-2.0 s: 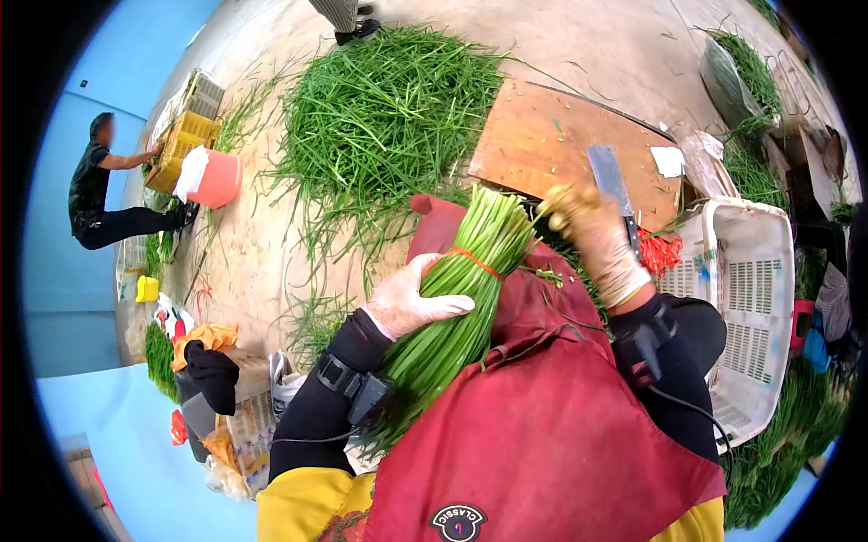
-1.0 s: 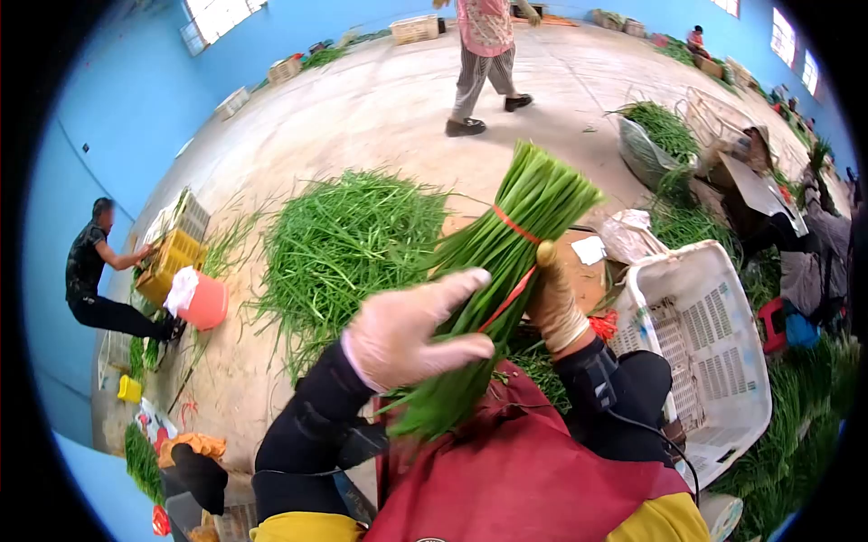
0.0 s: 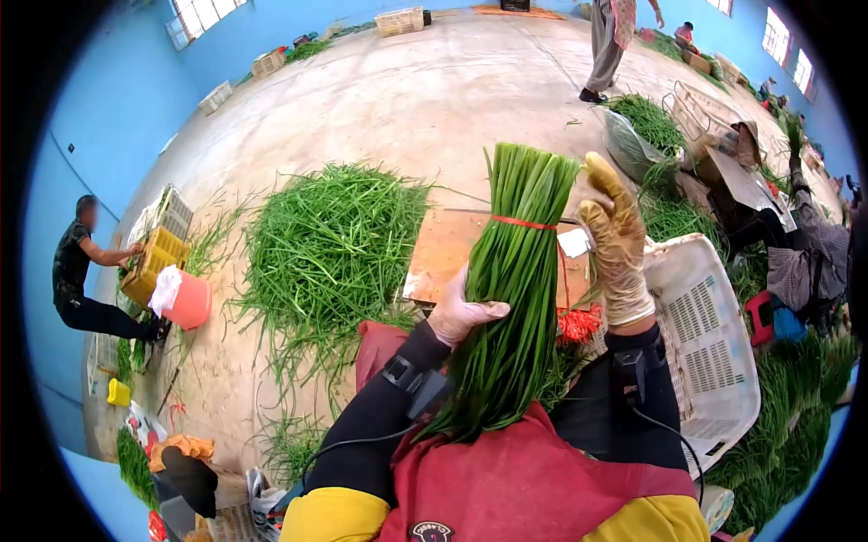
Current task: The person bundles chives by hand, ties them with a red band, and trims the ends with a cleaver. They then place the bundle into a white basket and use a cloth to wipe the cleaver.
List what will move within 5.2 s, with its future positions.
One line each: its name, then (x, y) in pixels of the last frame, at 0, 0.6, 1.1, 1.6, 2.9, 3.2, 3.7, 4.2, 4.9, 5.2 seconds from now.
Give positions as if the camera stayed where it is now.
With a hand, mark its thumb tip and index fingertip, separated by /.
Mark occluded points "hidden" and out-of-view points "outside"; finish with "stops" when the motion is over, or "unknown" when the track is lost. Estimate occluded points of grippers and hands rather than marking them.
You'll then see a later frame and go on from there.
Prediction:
chive bundle tied with red band: (513, 282) (536, 294) (544, 297) (550, 298) (543, 299) (536, 301) (535, 305) (527, 318) (485, 282) (441, 305)
left hand: (510, 306)/(505, 255) (530, 323)/(527, 265) (533, 323)/(535, 271) (535, 325)/(539, 275) (537, 333)/(532, 269) (532, 332)/(528, 274) (528, 333)/(531, 273) (525, 346)/(523, 283) (368, 259)/(397, 208) (337, 263)/(373, 223)
right hand: (583, 201)/(598, 161) (599, 172)/(594, 155) (592, 198)/(587, 187) (596, 203)/(588, 194) (590, 204)/(588, 198) (583, 228)/(581, 214) (587, 213)/(589, 210) (570, 185)/(576, 182) (553, 296)/(567, 237) (519, 308)/(511, 275)

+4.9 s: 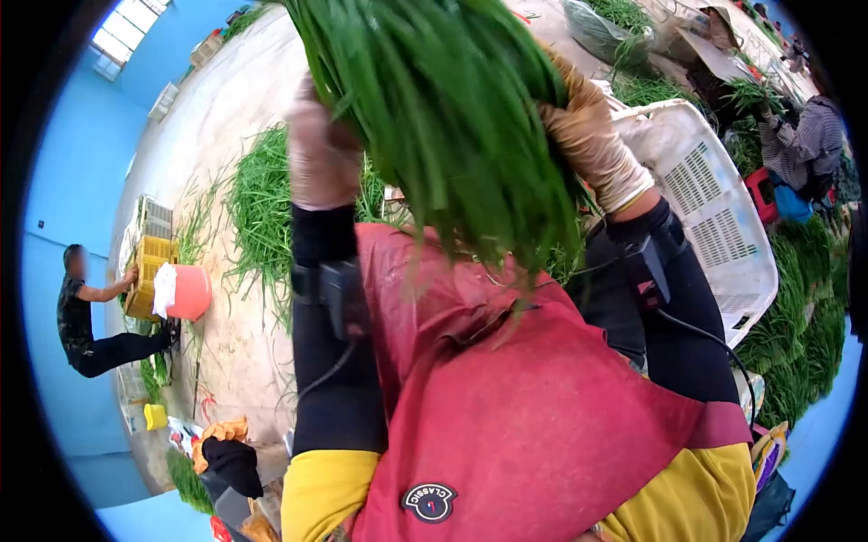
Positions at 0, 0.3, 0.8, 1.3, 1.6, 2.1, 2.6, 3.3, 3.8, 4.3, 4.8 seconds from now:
chive bundle tied with red band: (434, 95) (408, 163) (394, 190) (397, 185) (398, 184) (384, 173) (380, 175) (373, 172) (369, 170) (369, 170) (352, 183)
left hand: (301, 95)/(330, 58) (286, 139)/(321, 103) (304, 183)/(322, 153) (316, 188)/(341, 148) (316, 184)/(338, 147) (306, 180)/(320, 159) (305, 180)/(322, 161) unknown
right hand: (515, 96)/(514, 41) (486, 130)/(472, 107) (592, 161)/(587, 147) (522, 205)/(503, 174) (528, 166)/(524, 165) (585, 170)/(573, 164) (520, 232)/(521, 234) (519, 203)/(507, 190) (543, 152)/(534, 157) (493, 183)/(492, 194) (546, 153)/(538, 132)

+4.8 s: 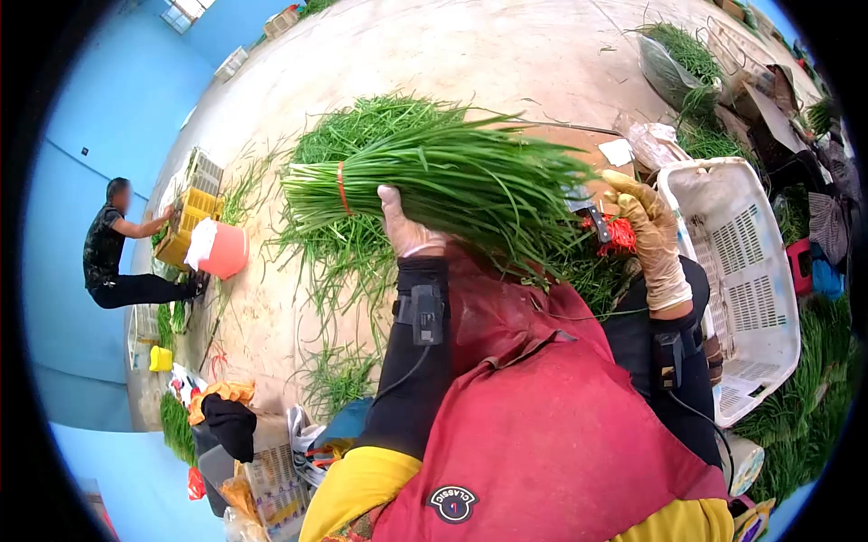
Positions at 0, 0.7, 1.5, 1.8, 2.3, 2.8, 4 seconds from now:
chive bundle tied with red band: (427, 183) (458, 174) (481, 172) (470, 170) (451, 172) (563, 70) (632, 188)
left hand: (381, 185)/(398, 158) (465, 194)/(442, 160) (484, 188)/(470, 153) (472, 182)/(456, 152) (445, 181)/(424, 148) (560, 114)/(509, 57) (636, 151)/(653, 122)
right hand: (619, 194)/(614, 172) (542, 199)/(536, 173) (592, 186)/(588, 173) (598, 213)/(587, 197) (606, 271)/(607, 256) (579, 168)/(648, 89) (613, 265)/(628, 215)

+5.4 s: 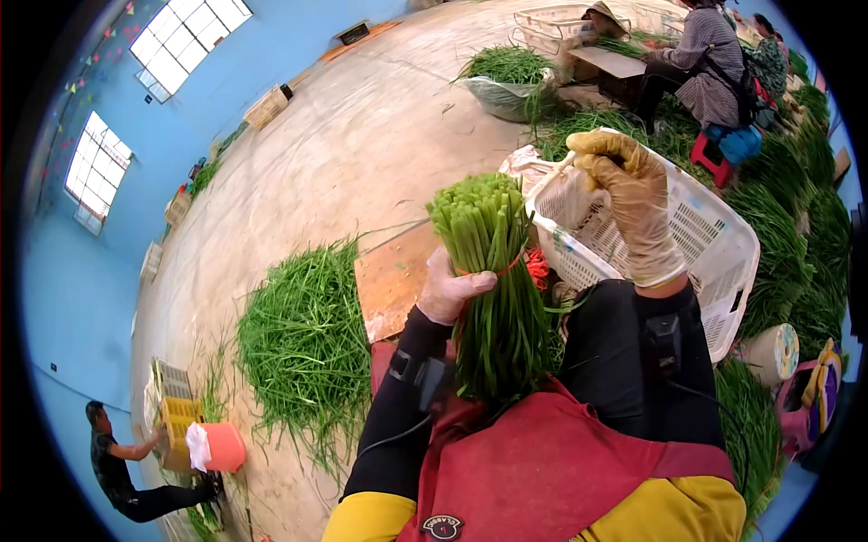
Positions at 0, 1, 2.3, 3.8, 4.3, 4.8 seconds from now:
chive bundle tied with red band: (496, 291) (482, 302) (450, 324) (429, 338) stops
left hand: (496, 271)/(492, 232) (476, 284)/(475, 238) (415, 319)/(434, 259) (394, 334)/(422, 262) (402, 339)/(438, 272) (408, 332)/(438, 268)
right hand: (579, 157)/(569, 146) (508, 223)/(501, 202) (443, 262)/(438, 255) (528, 43)/(538, 35) (432, 282)/(411, 230) (416, 291)/(409, 267)

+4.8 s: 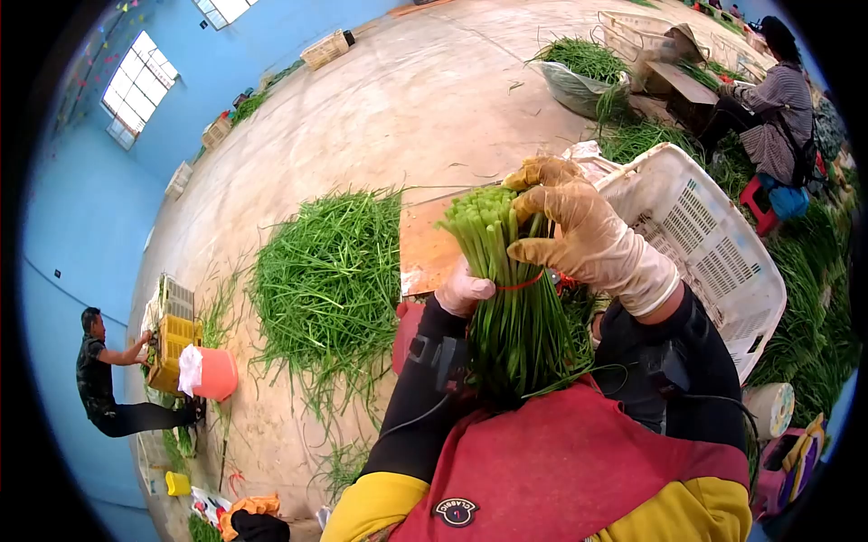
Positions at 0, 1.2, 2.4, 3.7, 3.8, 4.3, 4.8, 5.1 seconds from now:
chive bundle tied with red band: (513, 298) (474, 295) (439, 303) (512, 281) (515, 283) (536, 276) (536, 279) (519, 274)
left hand: (492, 285)/(525, 228) (443, 278)/(493, 228) (395, 295)/(448, 238) (532, 329)/(515, 235) (539, 327)/(514, 235) (562, 299)/(522, 217) (563, 289)/(521, 221) (549, 286)/(506, 221)
right hand: (520, 241)/(520, 214) (804, 85)/(789, 67) (434, 224)/(425, 209) (524, 342)/(520, 271) (531, 341)/(523, 272) (584, 256)/(585, 226) (578, 230)/(587, 230) (731, 188)/(730, 177)

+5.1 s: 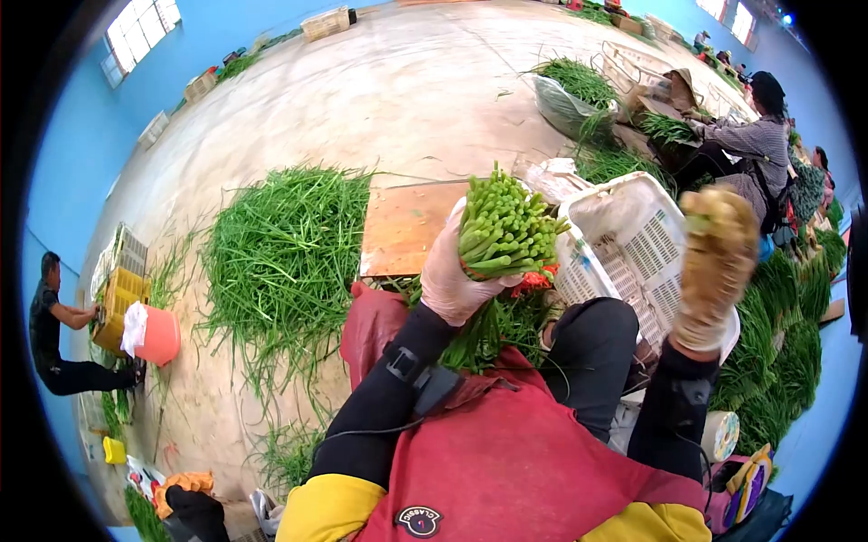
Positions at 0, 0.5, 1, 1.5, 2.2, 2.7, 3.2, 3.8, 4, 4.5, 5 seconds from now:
chive bundle tied with red band: (502, 257) (503, 267) (486, 266) (487, 266) (480, 269) (513, 236) (754, 344) (651, 527) outside outside outside
left hand: (531, 273)/(496, 205) (528, 282)/(497, 215) (510, 282)/(471, 212) (502, 276)/(449, 211) (499, 279)/(454, 212) (502, 220)/(507, 191) (752, 401)/(772, 286) (633, 233)/(626, 206) (647, 244)/(638, 219) (657, 282)/(651, 235) (546, 272)/(538, 237)
right hand: (714, 205)/(715, 196) (563, 228)/(563, 223) (597, 220)/(590, 211) (529, 245)/(530, 234) (532, 268)/(537, 265) (518, 317)/(567, 230) (703, 400)/(756, 325) (663, 534)/outside outside outside (615, 498)/(606, 498)

